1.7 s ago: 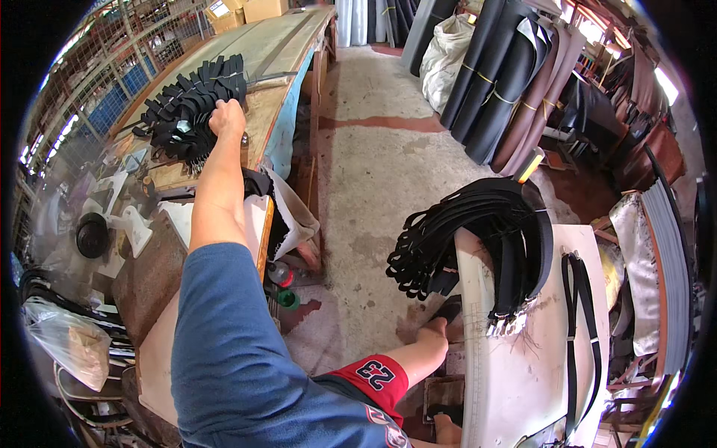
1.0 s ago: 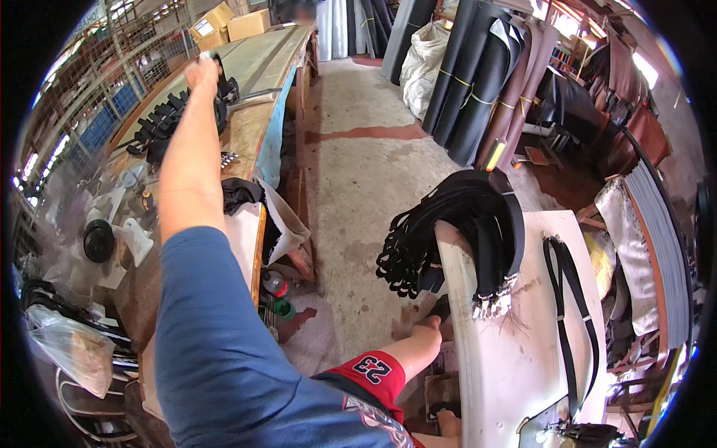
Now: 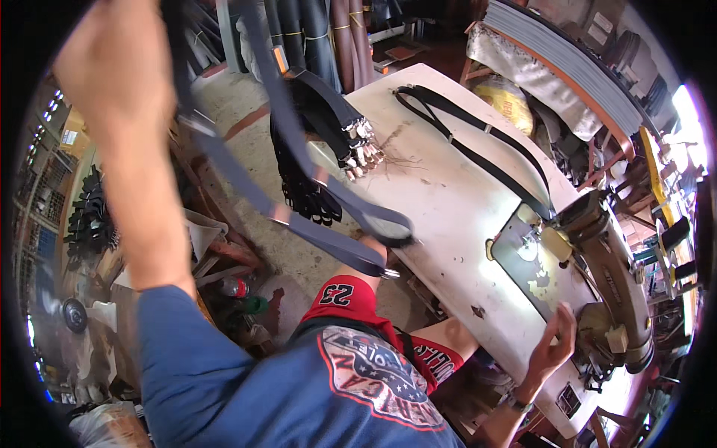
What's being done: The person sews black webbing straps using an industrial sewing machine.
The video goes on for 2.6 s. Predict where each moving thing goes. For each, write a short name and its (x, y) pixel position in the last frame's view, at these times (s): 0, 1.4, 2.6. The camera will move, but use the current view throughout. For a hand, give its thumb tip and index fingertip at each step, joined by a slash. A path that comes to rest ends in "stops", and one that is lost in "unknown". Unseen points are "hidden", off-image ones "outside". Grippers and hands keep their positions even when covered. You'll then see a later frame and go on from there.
black webbing strap with metal clips: (294, 207) (459, 322) (455, 232)
right hand: (555, 318)/(559, 309) (486, 338)/(474, 314) (525, 310)/(525, 313)

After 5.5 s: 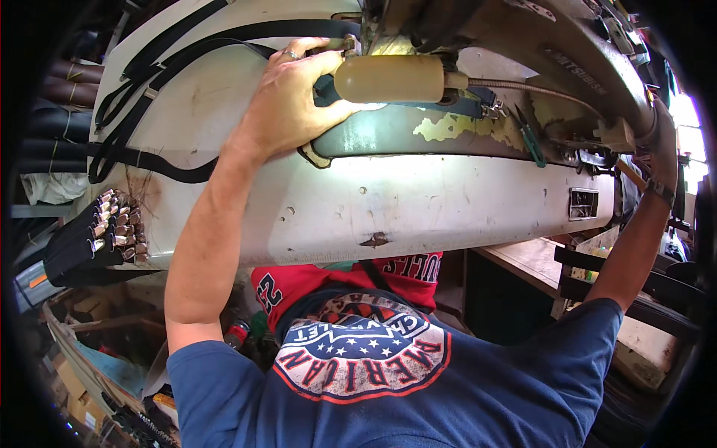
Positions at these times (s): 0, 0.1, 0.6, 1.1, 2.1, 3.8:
left hand: (353, 100)/(354, 63) (351, 107)/(336, 74) (346, 104)/(344, 73) (343, 105)/(342, 74) (346, 103)/(335, 80) (355, 90)/(347, 64)
right hand: (662, 133)/(660, 118) (652, 122)/(651, 106) (649, 125)/(650, 110) (654, 128)/(659, 115) (398, 107)/(409, 82) (530, 200)/(515, 153)

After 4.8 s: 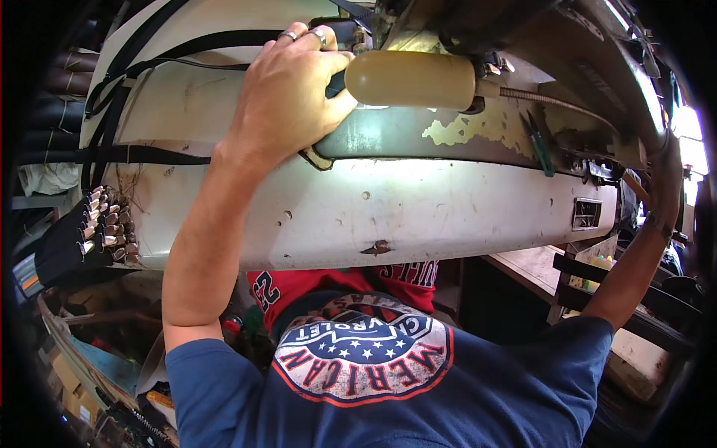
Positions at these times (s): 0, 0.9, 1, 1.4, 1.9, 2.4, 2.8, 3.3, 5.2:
black webbing strap with metal clips: (196, 48) (165, 79) (159, 84) (161, 173) stops
black webbing strap with metal clips: (159, 20) (159, 20) (159, 20) (159, 20) (140, 60) (163, 87) (173, 84) (171, 80) (80, 215)
green-handled thread snips: (540, 146) (540, 146) (540, 146) (540, 146) (521, 122) (362, 25) (345, 19) hidden hidden
left hand: (347, 89)/(340, 58) (319, 99)/(314, 71) (320, 97)/(326, 71) (321, 38)/(333, 8) (321, 33)/(305, 10) (322, 15)/(311, 14) outside/(290, 3) outside (87, 238)/(85, 233)
right hand: (671, 177)/(670, 170) (661, 144)/(660, 140) (678, 161)/(675, 145) (529, 155)/(545, 130) (535, 131)/(534, 121) (448, 57)/(450, 41) (451, 47)/(454, 30) (503, 100)/(511, 77) (51, 266)/(52, 245)

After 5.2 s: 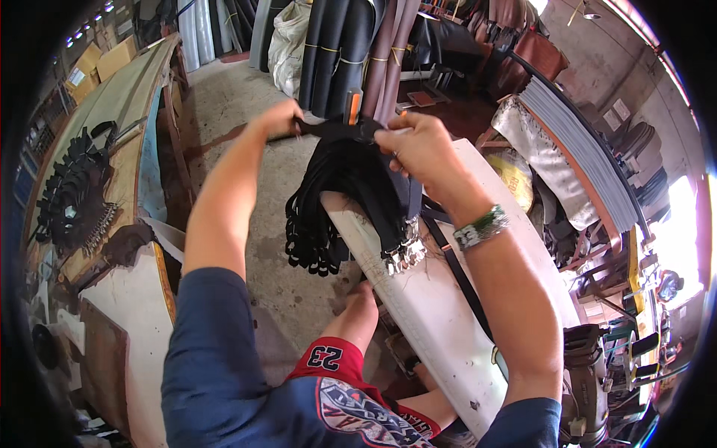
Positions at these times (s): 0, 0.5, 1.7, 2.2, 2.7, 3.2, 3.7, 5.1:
black webbing strap with metal clips: (462, 280) (462, 280) (482, 315) (491, 346) (493, 352) (491, 354) stops
black webbing strap with metal clips: (342, 130) (365, 140) hidden hidden hidden hidden hidden hidden
left hand: (297, 127)/(304, 124) (288, 161)/(299, 150) (474, 372)/(470, 363) (490, 350)/(500, 336) (498, 349)/(501, 339) (500, 348)/(499, 340) (502, 346)/(502, 338) (507, 341)/(507, 332)
right hand: (379, 133)/(385, 131) (390, 185)/(403, 158) (514, 395)/(533, 387) (508, 371)/(513, 362) (508, 371)/(511, 359) (508, 372)/(511, 359) (506, 373)/(510, 359) (505, 373)/(505, 364)

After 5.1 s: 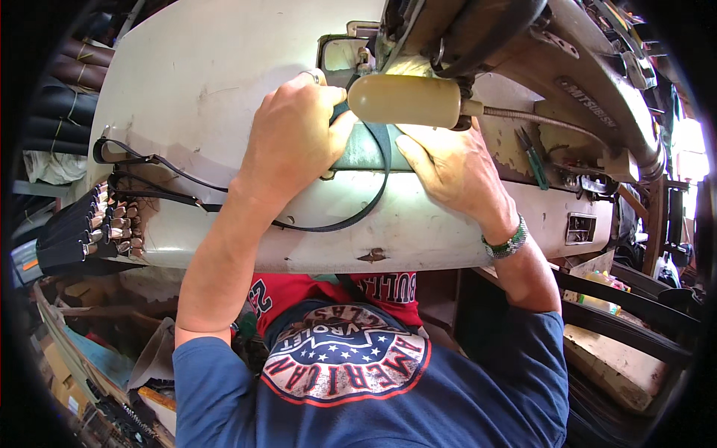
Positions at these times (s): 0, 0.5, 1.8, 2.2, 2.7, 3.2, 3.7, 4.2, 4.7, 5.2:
black webbing strap with metal clips: (379, 134) (376, 128) (378, 118) (379, 113) (348, 116) (361, 112) (352, 123) (358, 129) stops
left hand: (347, 111)/(337, 100) (354, 110)/(338, 100) (364, 120)/(343, 118) (370, 122)/(350, 119) (368, 271)/(354, 254) (332, 173)/(314, 150) (358, 116)/(355, 64) (351, 110)/(349, 75) (350, 108)/(346, 73) (349, 104)/(346, 66)
right hand: (407, 147)/(400, 130) (407, 145)/(401, 125) (665, 101)/(660, 93) (667, 151)/(660, 135) (664, 155)/(657, 144) (406, 147)/(420, 114) (394, 127)/(396, 96) (397, 125)/(400, 93) (401, 127)/(400, 97) (395, 123)/(402, 90)

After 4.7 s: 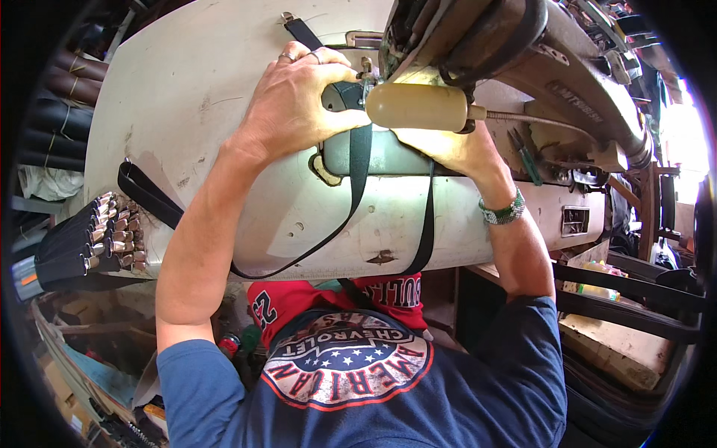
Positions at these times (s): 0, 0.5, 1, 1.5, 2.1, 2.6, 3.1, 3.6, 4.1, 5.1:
black webbing strap with metal clips: (361, 134) (362, 134) (363, 136) (365, 135) (371, 132) (372, 131) (382, 126) (438, 153) (463, 179) (464, 171)
left hand: (350, 115)/(345, 81) (349, 111)/(345, 74) (345, 109)/(341, 76) (344, 108)/(337, 75) (350, 102)/(343, 73) (347, 111)/(349, 77) (399, 297)/(404, 275) (351, 120)/(340, 84) (363, 126)/(346, 100) (358, 125)/(347, 107)
right hand: (400, 132)/(398, 104) (394, 129)/(399, 96) (397, 122)/(406, 87) (397, 121)/(410, 90) (660, 181)/(650, 153) (432, 174)/(441, 138) (426, 102)/(429, 77) (422, 131)/(420, 93) (435, 121)/(442, 112) (440, 114)/(448, 107)

